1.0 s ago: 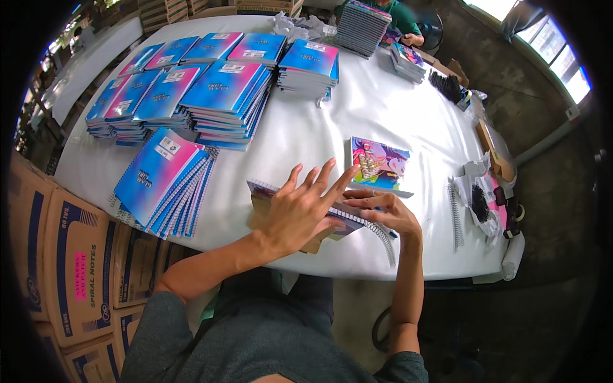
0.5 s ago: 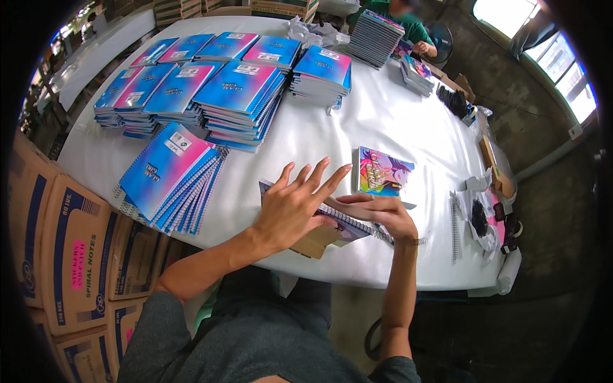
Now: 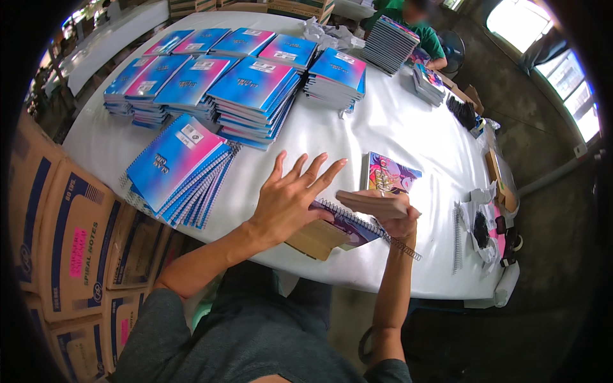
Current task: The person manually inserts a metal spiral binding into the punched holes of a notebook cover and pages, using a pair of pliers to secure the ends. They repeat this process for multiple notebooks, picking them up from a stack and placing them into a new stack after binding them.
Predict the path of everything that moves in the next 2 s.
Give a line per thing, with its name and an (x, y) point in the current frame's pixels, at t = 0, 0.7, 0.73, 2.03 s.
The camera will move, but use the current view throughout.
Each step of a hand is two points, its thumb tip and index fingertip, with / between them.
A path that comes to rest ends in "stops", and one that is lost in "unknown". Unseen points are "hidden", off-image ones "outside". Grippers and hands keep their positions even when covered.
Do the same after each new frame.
blue and pink notebook: (337, 222) (325, 212) (321, 211) (318, 194)
metal spiral coil: (362, 223) (336, 209) (331, 207) (342, 218)
flat brown rubbing block: (371, 204) (331, 188) (321, 189) hidden
left hand: (326, 220)/(342, 161) (303, 204)/(274, 133) (301, 203)/(272, 134) (321, 235)/(336, 206)
right hand: (381, 208)/(350, 202) (343, 192)/(324, 183) (337, 192)/(320, 184) (339, 263)/(353, 242)

